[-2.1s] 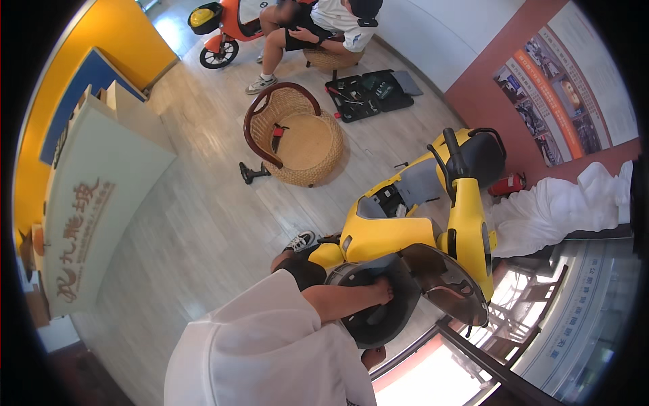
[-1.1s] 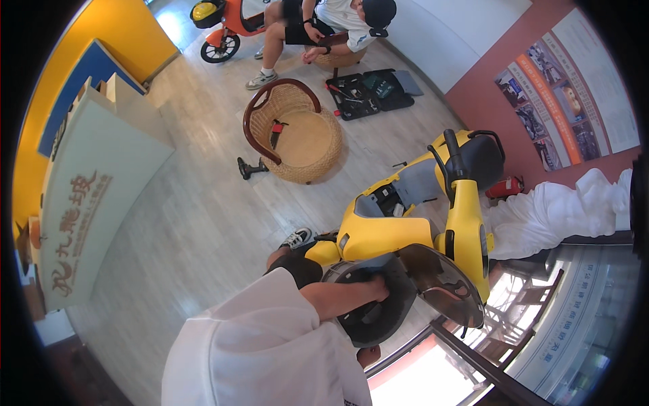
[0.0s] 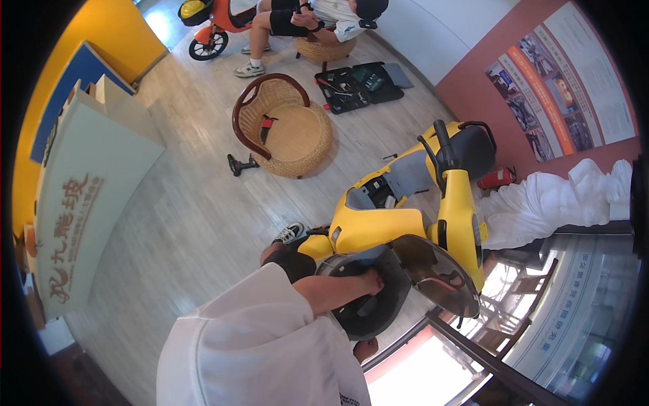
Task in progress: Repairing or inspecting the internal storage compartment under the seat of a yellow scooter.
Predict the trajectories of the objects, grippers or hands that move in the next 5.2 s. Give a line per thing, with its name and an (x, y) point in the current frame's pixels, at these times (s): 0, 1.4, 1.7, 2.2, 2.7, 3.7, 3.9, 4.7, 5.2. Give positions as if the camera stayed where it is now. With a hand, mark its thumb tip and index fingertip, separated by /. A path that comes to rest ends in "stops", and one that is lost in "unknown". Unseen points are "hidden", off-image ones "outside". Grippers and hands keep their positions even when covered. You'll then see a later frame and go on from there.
gray scooter basket with tinted lid: (369, 288) (369, 288) (369, 288) (369, 288) (369, 288) (360, 286) (350, 290) (282, 269) (242, 232)
small metal hex key: hidden hidden hidden hidden hidden (365, 337) (339, 354) (320, 338) (292, 296)
left hand: (373, 274)/(376, 274) (370, 267)/(371, 269) (368, 266)/(370, 268) (367, 267)/(368, 269) (365, 270)/(366, 273) (329, 265)/(347, 250) (319, 268)/(337, 255) (229, 279)/(237, 252) (221, 226)/(232, 214)
right hand: (368, 333)/(364, 342) (366, 335)/(365, 340) (367, 335)/(365, 341) (365, 332)/(363, 339) (365, 334)/(363, 340) (378, 336)/(374, 344) (366, 345)/(360, 351) (315, 305)/(323, 298) (276, 266)/(283, 254)

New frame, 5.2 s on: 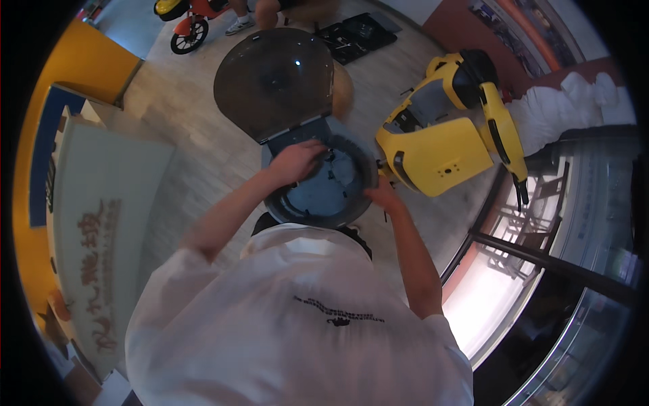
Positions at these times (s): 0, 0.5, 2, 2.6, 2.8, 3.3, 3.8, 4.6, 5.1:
gray scooter basket with tinted lid: (318, 173) (293, 156) (338, 115) (345, 112) (347, 112) (360, 112) (384, 84) (398, 31) (409, 38)
small metal hex key: (385, 215) (359, 202) (385, 166) (376, 167) (378, 165) (393, 164) hidden hidden hidden
left hand: (309, 163)/(319, 148) (299, 152)/(307, 144) (342, 117)/(347, 112) (348, 120)/(353, 116) (350, 121)/(355, 118) (365, 118)/(368, 117) (357, 38)/(356, 44) (361, 49)/(352, 53) (382, 23)/(380, 27)
right hand: (365, 191)/(365, 180) (339, 176)/(339, 167) (370, 143)/(371, 139) (368, 142)/(370, 141) (369, 141)/(371, 141) (385, 140)/(387, 138) (417, 115)/(419, 115) (435, 44)/(439, 38) (428, 53)/(429, 55)

